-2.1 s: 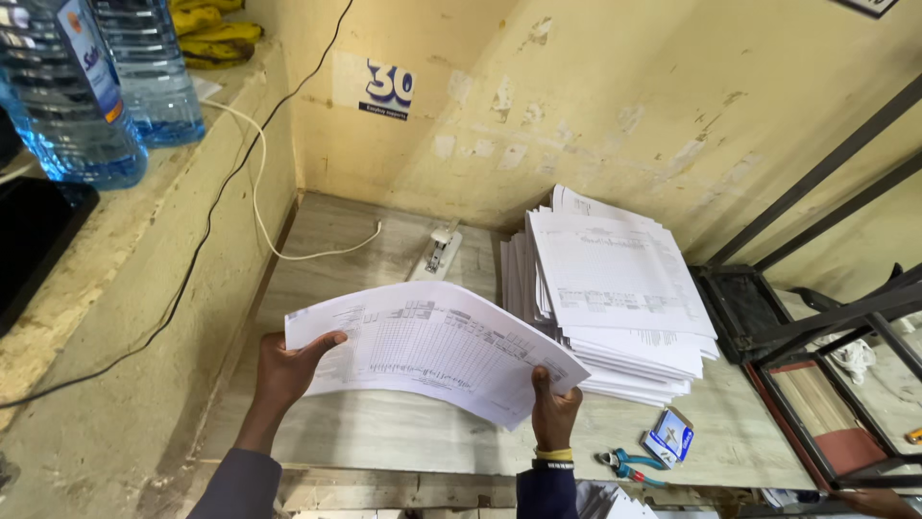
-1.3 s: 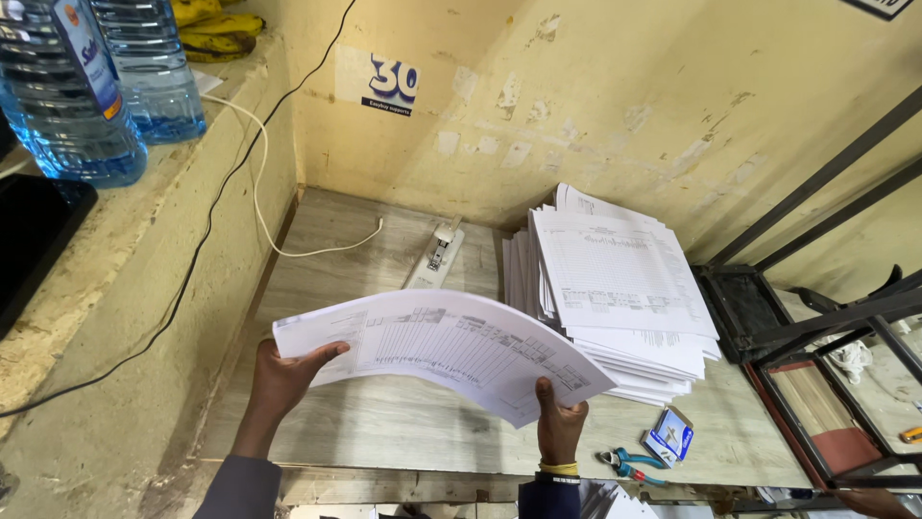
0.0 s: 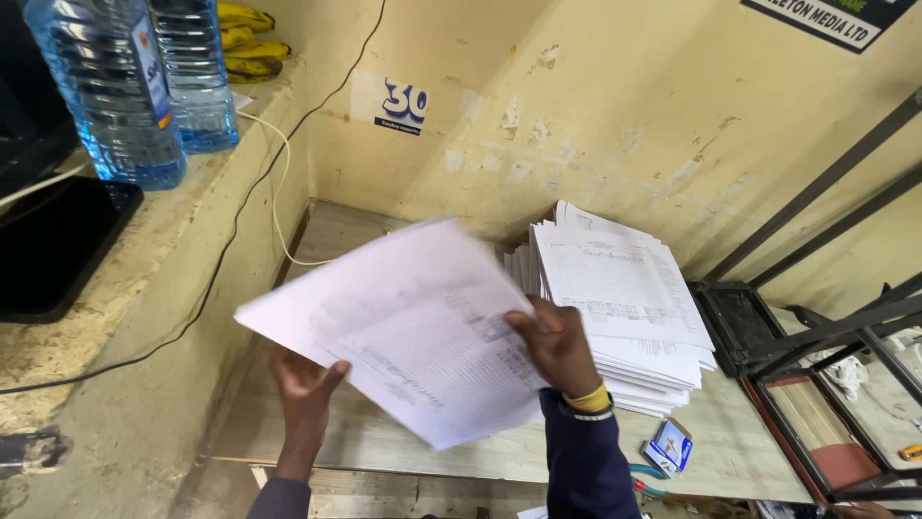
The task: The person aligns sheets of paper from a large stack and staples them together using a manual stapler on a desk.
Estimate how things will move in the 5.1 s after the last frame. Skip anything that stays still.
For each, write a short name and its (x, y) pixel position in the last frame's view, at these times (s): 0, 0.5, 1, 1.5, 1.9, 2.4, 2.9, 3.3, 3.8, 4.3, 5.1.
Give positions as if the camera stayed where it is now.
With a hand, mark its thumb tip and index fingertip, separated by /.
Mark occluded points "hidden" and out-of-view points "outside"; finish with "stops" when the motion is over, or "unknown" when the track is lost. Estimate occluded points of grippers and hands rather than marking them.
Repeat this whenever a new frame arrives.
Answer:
sheaf of printed paper forms: (411, 332) (476, 343) (478, 332) (466, 350) (473, 343) (467, 344) (464, 347) (459, 341) (453, 336) (358, 414) (371, 372)
left hand: (343, 367)/(284, 331) (410, 339)/(402, 329) (412, 336)/(402, 321) (395, 325)/(392, 336) (408, 340)/(399, 331) (405, 358)/(396, 349) (436, 284)/(425, 283) (462, 314)/(471, 283) (436, 311)/(425, 298) (318, 454)/(297, 467) (351, 402)/(322, 435)
right hand: (509, 313)/(536, 340) (535, 369)/(527, 379) (542, 358)/(535, 368) (514, 379)/(521, 369) (516, 370)/(516, 366) (506, 376)/(504, 373) (502, 379)/(503, 373) (502, 377)/(501, 372) (525, 321)/(540, 338) (360, 353)/(352, 334) (358, 269)/(351, 270)

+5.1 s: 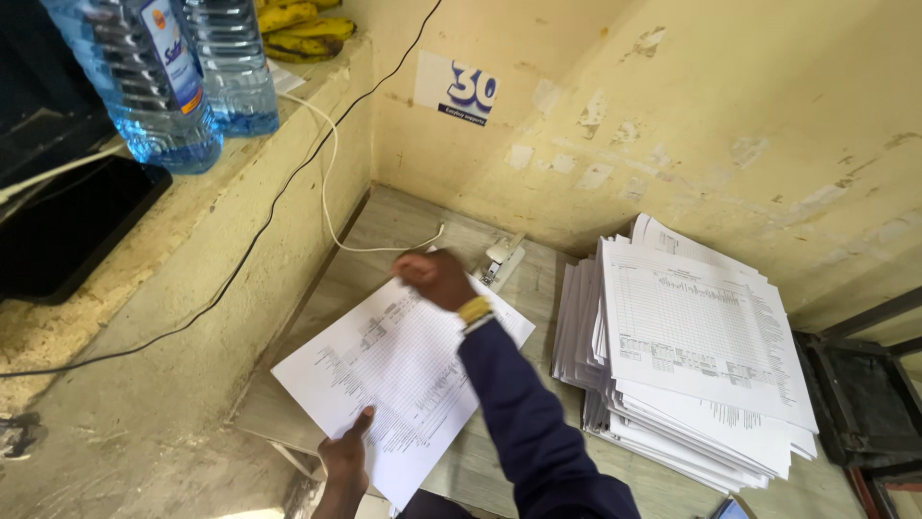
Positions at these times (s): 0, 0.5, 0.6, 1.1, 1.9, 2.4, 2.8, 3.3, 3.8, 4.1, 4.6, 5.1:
sheaf of printed paper forms: (401, 378) (402, 365) (400, 369) (390, 378) (392, 381) (392, 379) (390, 378) (386, 379) (391, 373) (385, 374) (400, 403) (407, 409)
white heavy-duty stapler: (498, 265) (494, 278) (491, 284) (507, 321) (507, 325) (508, 323) (507, 321) (514, 307) (517, 324) (525, 313) (510, 329) (502, 329)
left hand: (373, 408)/(345, 432) (373, 402)/(355, 423) (367, 407)/(339, 434) (356, 421)/(323, 416) (360, 423)/(333, 439) (359, 422)/(322, 455) (356, 420)/(330, 442) (356, 423)/(317, 460) (359, 415)/(325, 423) (348, 409)/(322, 420) (356, 444)/(330, 449) (367, 448)/(329, 479)
right hand: (395, 274)/(391, 272) (483, 245)/(509, 266) (478, 253)/(505, 275) (497, 285)/(520, 315) (497, 289)/(522, 319) (496, 292)/(522, 317) (495, 294)/(518, 317) (480, 321)/(477, 335) (464, 352)/(466, 355) (488, 312)/(495, 330) (508, 302)/(505, 313) (498, 302)/(495, 314)

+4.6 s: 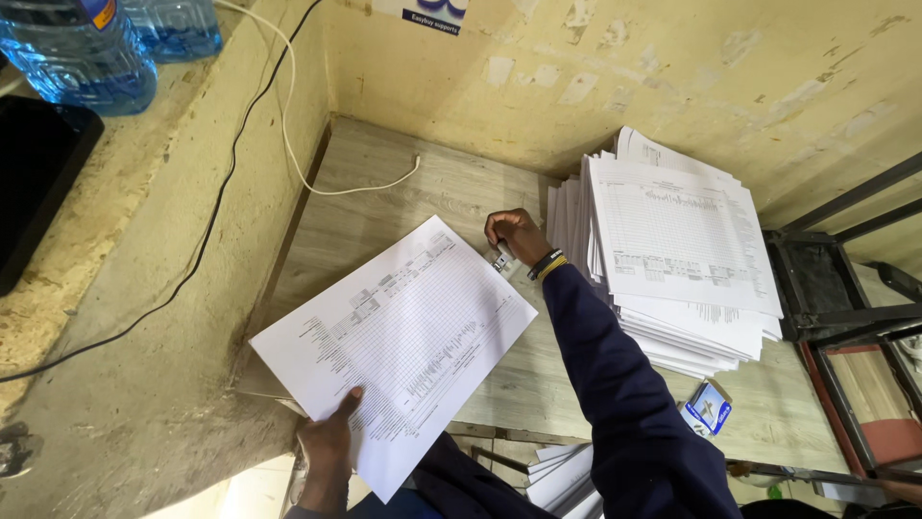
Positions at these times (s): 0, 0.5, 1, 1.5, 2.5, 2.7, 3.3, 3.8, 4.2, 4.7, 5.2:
sheaf of printed paper forms: (396, 346) (403, 350) (401, 349) (404, 358) (392, 351) (400, 360) (406, 377) (409, 385) (411, 380) (405, 373) (407, 373)
left hand: (359, 391)/(332, 399) (370, 393)/(335, 426) (372, 392)/(319, 427) (372, 395)/(332, 393) (348, 386)/(309, 388) (359, 394)/(323, 427) (365, 416)/(347, 416) (365, 420)/(350, 418) (371, 413)/(363, 415) (363, 405)/(352, 404) (365, 404)/(350, 390)
right hand: (497, 232)/(495, 245) (488, 234)/(486, 247) (465, 252)/(471, 270) (452, 274)/(451, 286) (489, 223)/(484, 241) (477, 223)/(486, 243) (475, 222)/(471, 233) (471, 220)/(467, 231) (469, 217)/(468, 231) (466, 215)/(471, 233) (473, 218)/(475, 234)

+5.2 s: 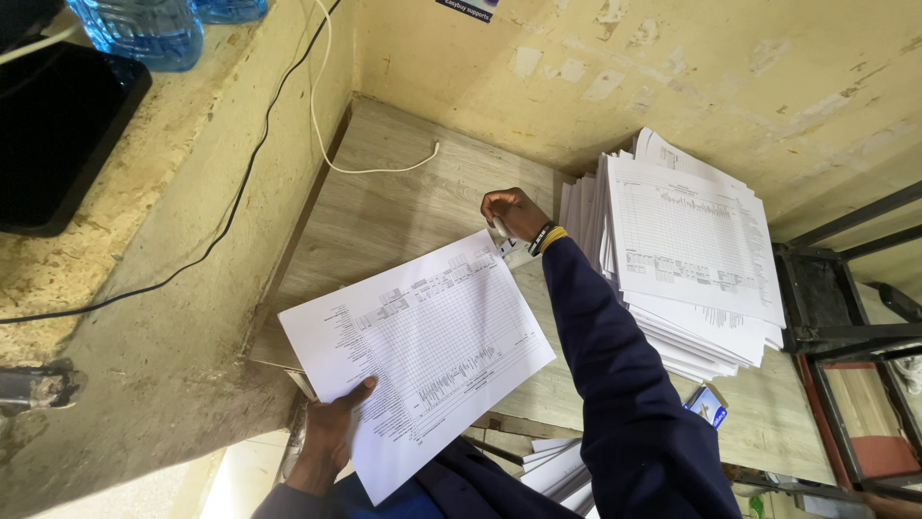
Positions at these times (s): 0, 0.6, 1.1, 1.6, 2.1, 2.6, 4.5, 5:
sheaf of printed paper forms: (418, 353) (411, 347) (400, 357) (401, 364) (420, 395) (465, 348) outside outside
left hand: (377, 380)/(361, 365) (374, 374)/(361, 370) (366, 369)/(344, 368) (350, 391)/(336, 387) (353, 412)/(337, 405) (377, 425)/(342, 375) (417, 368)/(421, 362) (456, 343)/(453, 328)
right hand: (492, 207)/(493, 222) (464, 225)/(460, 237) (459, 219)/(457, 234) (505, 407)/(494, 426) (488, 458)/(480, 450) (560, 426)/(560, 397) unknown

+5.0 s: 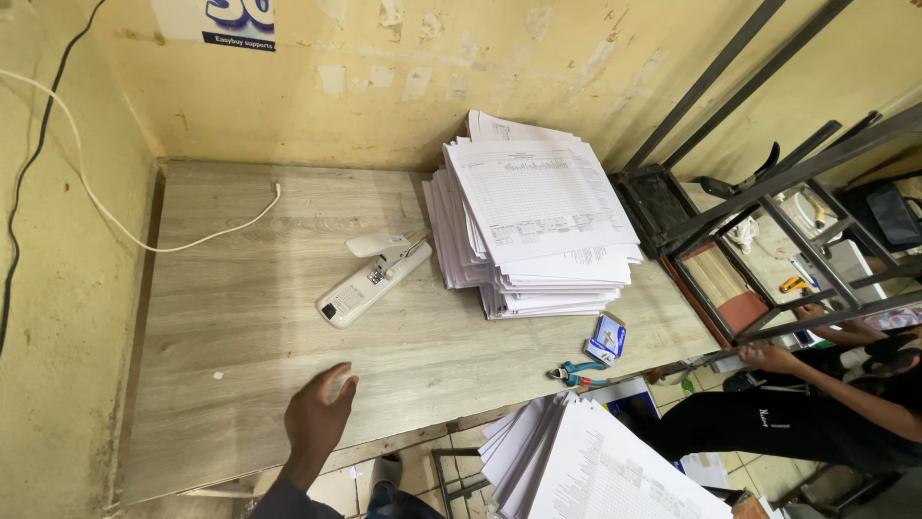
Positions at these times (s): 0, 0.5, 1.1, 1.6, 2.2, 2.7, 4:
white heavy-duty stapler: (375, 281) (380, 277) (383, 272) (362, 250) (358, 243) (352, 252) (352, 252)
sheaf of printed paper forms: (539, 196) (539, 196) (539, 196) (546, 194) (520, 261) (432, 395) (335, 412)
left hand: (354, 377)/(348, 363) (361, 317)/(333, 287) (361, 314)/(331, 287) (372, 296)/(325, 286) (365, 292)/(333, 278) (347, 407)/(348, 393) (231, 406)/(238, 405)

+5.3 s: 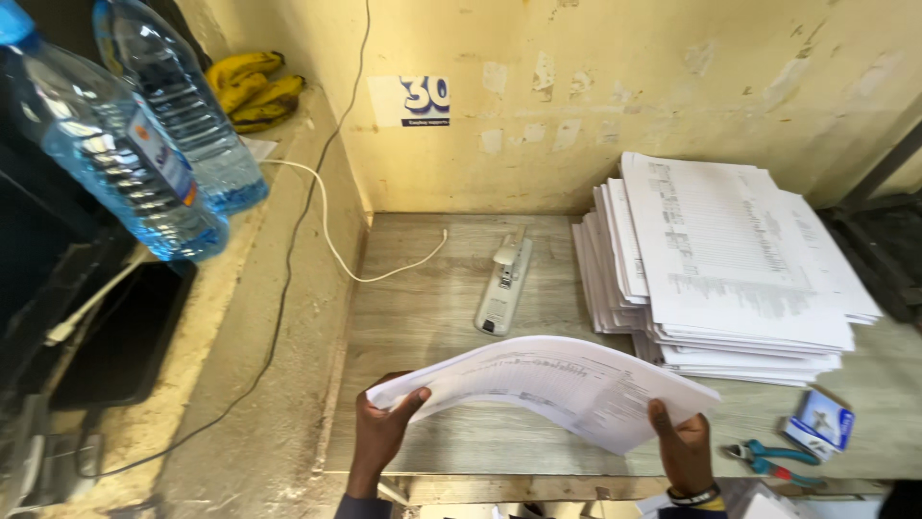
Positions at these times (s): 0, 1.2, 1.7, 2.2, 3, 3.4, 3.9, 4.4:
sheaf of printed paper forms: (540, 382) (551, 374) (548, 390) (552, 376) (552, 380) (556, 383) (568, 390) (569, 328)
left hand: (428, 390)/(421, 379) (437, 367)/(429, 377) (440, 392)/(434, 386) (436, 372)/(430, 385) (442, 363)/(435, 357) (513, 350)/(507, 346) (559, 357)/(559, 365) (483, 320)/(445, 347)
right hand: (654, 405)/(650, 398) (672, 383)/(665, 389) (662, 410)/(657, 410) (666, 393)/(660, 397) (658, 409)/(653, 421) (656, 406)/(649, 405) (655, 407)/(649, 396) (640, 389)/(619, 357)

